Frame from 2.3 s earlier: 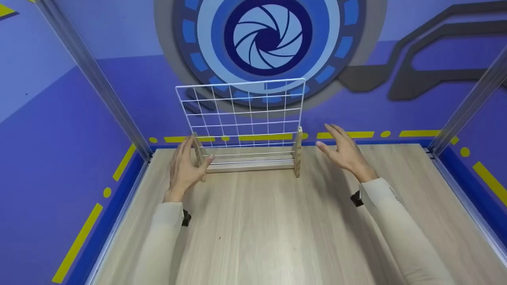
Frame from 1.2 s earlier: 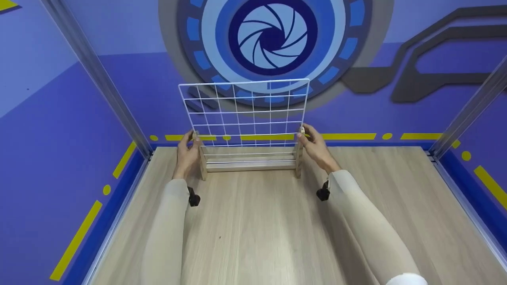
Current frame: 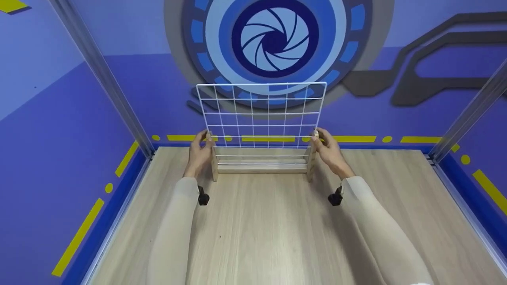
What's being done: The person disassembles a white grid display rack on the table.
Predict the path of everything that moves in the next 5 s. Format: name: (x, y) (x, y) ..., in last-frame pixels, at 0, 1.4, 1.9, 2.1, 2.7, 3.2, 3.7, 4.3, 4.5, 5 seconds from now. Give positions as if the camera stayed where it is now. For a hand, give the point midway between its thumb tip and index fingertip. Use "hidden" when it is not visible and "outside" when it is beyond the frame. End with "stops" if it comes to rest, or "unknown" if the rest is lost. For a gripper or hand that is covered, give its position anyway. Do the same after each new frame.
white wire grid panel: (261, 127) (301, 132) (317, 135) (322, 137) (335, 139) (345, 142) (351, 144) (355, 145) (357, 146) (364, 147)
wooden rack stand: (262, 169) (294, 174) (307, 177) (312, 179) (321, 181) (327, 185) (331, 187) (334, 189) (336, 189) (341, 191)
left hand: (213, 137) (249, 134) (263, 133) (268, 132) (281, 131) (291, 129) (297, 128) (301, 128) (303, 129) (309, 129)
right hand: (316, 137) (357, 147) (373, 159) (379, 163) (393, 174) (402, 182) (404, 189) (409, 193) (411, 194) (418, 197)

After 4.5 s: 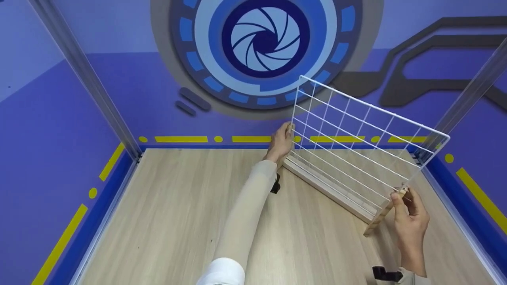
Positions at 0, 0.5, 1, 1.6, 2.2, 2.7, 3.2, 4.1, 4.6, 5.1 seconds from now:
white wire grid panel: (349, 146) (355, 148) (363, 150) (363, 150) (359, 146) stops
wooden rack stand: (328, 190) (333, 192) (339, 193) (339, 192) (335, 189) stops
left hand: (294, 129) (300, 130) (306, 130) (307, 130) (314, 133) (339, 150) (352, 152) (365, 158) stops
right hand: (400, 193) (407, 196) (413, 200) (413, 200) (412, 201) (408, 197) (402, 194) stops

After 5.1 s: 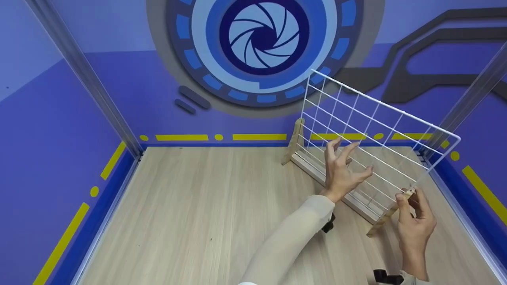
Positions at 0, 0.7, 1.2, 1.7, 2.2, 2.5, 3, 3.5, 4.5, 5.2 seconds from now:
white wire grid panel: (356, 142) (361, 136) (362, 131) (365, 124) (367, 120) (369, 117) (374, 111) (384, 102) (389, 100) (376, 100)
left hand: (368, 158) (372, 151) (374, 146) (377, 140) (379, 137) (380, 134) (386, 128) (393, 123) (398, 122) (386, 120)

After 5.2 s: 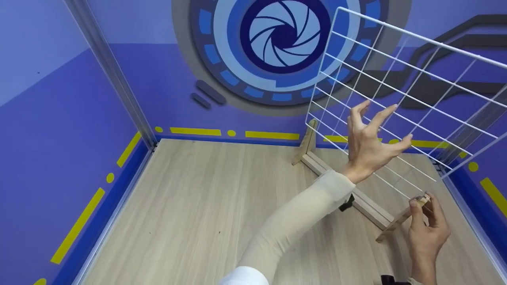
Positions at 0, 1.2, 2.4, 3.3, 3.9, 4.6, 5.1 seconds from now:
white wire grid panel: (398, 102) (340, 109) (289, 128) (255, 142) (243, 150) (234, 155) (233, 160)
left hand: (405, 124) (350, 127) (302, 137) (272, 146) (261, 149) (254, 154) (251, 158)

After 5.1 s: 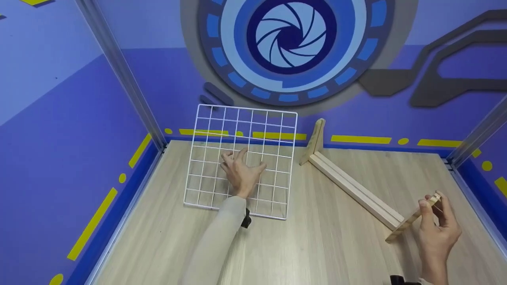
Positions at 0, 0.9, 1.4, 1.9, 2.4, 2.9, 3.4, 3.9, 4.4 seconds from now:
white wire grid panel: (241, 160) (240, 167) (239, 172) (239, 177) (238, 178) stops
left hand: (259, 158) (258, 163) (258, 168) (257, 172) (257, 174) stops

